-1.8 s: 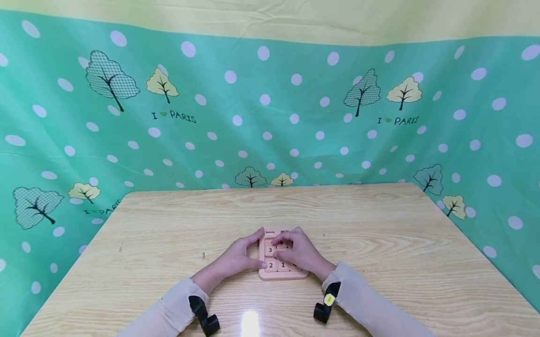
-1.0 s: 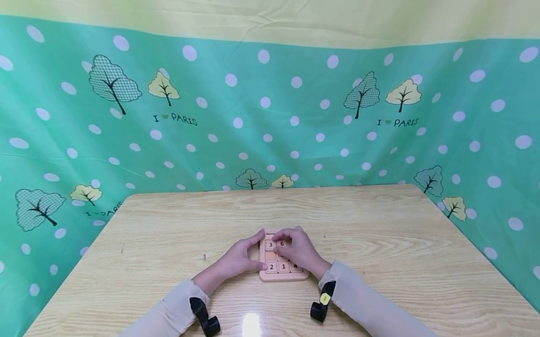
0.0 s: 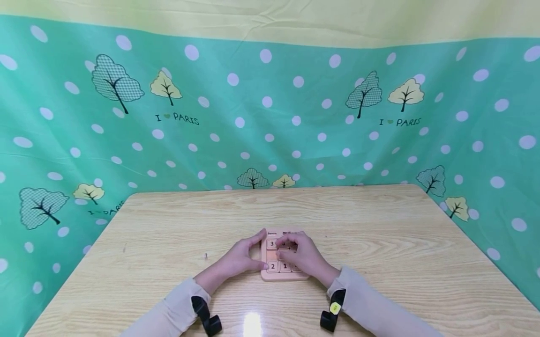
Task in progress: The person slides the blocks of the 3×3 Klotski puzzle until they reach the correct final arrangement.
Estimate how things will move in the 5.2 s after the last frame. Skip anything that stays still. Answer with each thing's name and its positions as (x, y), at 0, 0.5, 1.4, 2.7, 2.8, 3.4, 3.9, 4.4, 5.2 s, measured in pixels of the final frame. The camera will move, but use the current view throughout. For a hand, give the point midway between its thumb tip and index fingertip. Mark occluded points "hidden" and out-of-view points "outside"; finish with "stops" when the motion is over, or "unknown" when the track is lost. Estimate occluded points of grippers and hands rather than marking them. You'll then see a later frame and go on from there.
wooden tile number 2: (273, 266) (273, 266) (273, 260) (272, 254) stops
wooden tile number 1: (285, 266) (285, 266) (285, 266) (285, 266) (284, 266) (282, 266) (275, 266) stops
right hand: (274, 252) (273, 263) (272, 264) (285, 267) (286, 268) (284, 269) (277, 270) (274, 270) (292, 264)

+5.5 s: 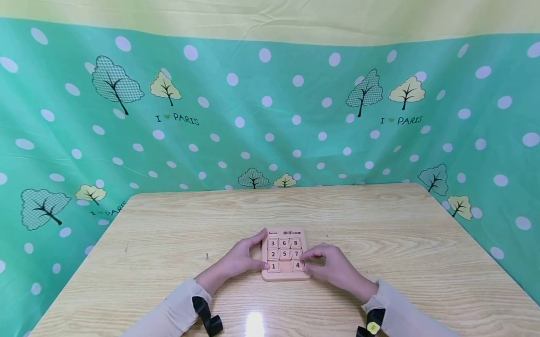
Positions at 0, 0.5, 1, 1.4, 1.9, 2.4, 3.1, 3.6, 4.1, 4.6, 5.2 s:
wooden tile number 4: (298, 265) (298, 266) (297, 265) (294, 265) (289, 266) stops
right hand: (298, 267) (301, 267) (300, 268) (297, 269) (291, 270) (287, 269) (288, 269) (294, 259) stops

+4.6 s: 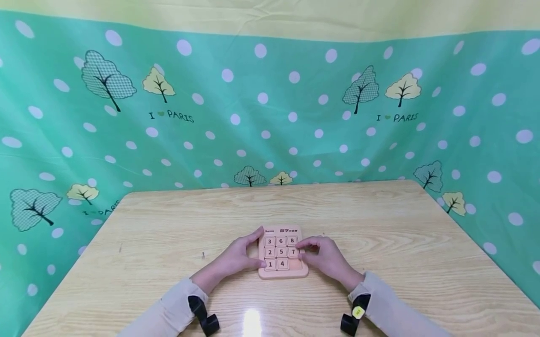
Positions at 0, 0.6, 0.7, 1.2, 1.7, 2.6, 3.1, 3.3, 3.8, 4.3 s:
wooden tile number 7: (293, 252) (294, 254) (293, 254) (294, 260) stops
wooden tile number 8: (292, 241) (292, 241) (292, 241) (292, 241) (292, 241) (292, 241) (292, 241) (293, 242) (293, 247) (293, 252)

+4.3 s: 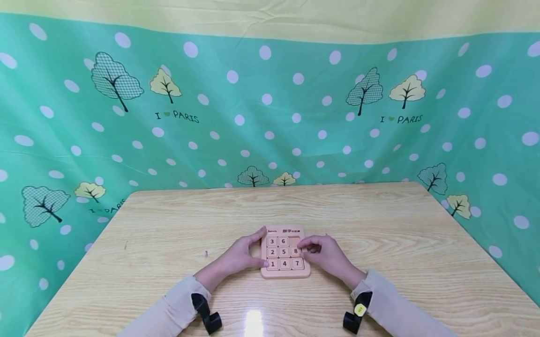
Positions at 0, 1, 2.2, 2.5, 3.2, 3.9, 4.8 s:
wooden tile number 6: (283, 242) (284, 241) (284, 241) (284, 241) (288, 241) (295, 240) hidden
right hand: (296, 253) (281, 242) (275, 242) (275, 243) (278, 243) (287, 243) (272, 244)

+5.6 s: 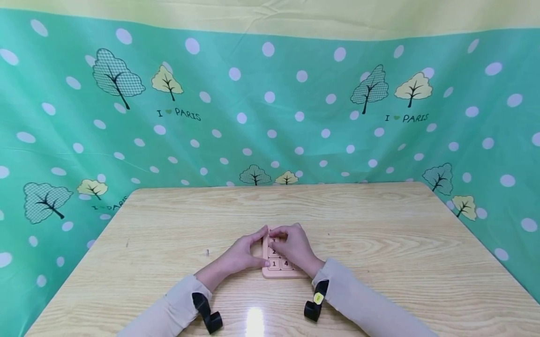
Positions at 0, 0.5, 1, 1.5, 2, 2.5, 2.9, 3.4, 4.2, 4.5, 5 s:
wooden tile number 3: (273, 241) (275, 240) (281, 240) (285, 240) stops
wooden tile number 2: (273, 253) (273, 253) (273, 253) (273, 253) (273, 253) (274, 252) (274, 249) (273, 242) stops
right hand: (266, 242) (265, 242) (271, 242) (277, 242) (277, 244) (274, 253) (273, 250) (272, 244) (273, 249) (272, 257) (272, 265)

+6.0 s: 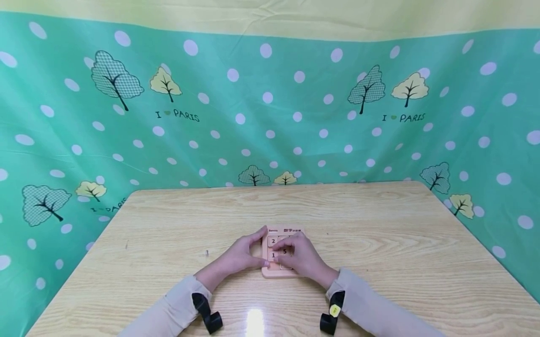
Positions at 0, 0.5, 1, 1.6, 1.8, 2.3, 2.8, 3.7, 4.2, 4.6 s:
wooden tile number 4: (285, 263) (285, 263) (285, 263) (285, 263) (285, 263) (285, 263) (282, 263) (273, 264) stops
right hand: (270, 257) (270, 253) (271, 251) (285, 264) (286, 265) (286, 266) (284, 267) (275, 266) stops

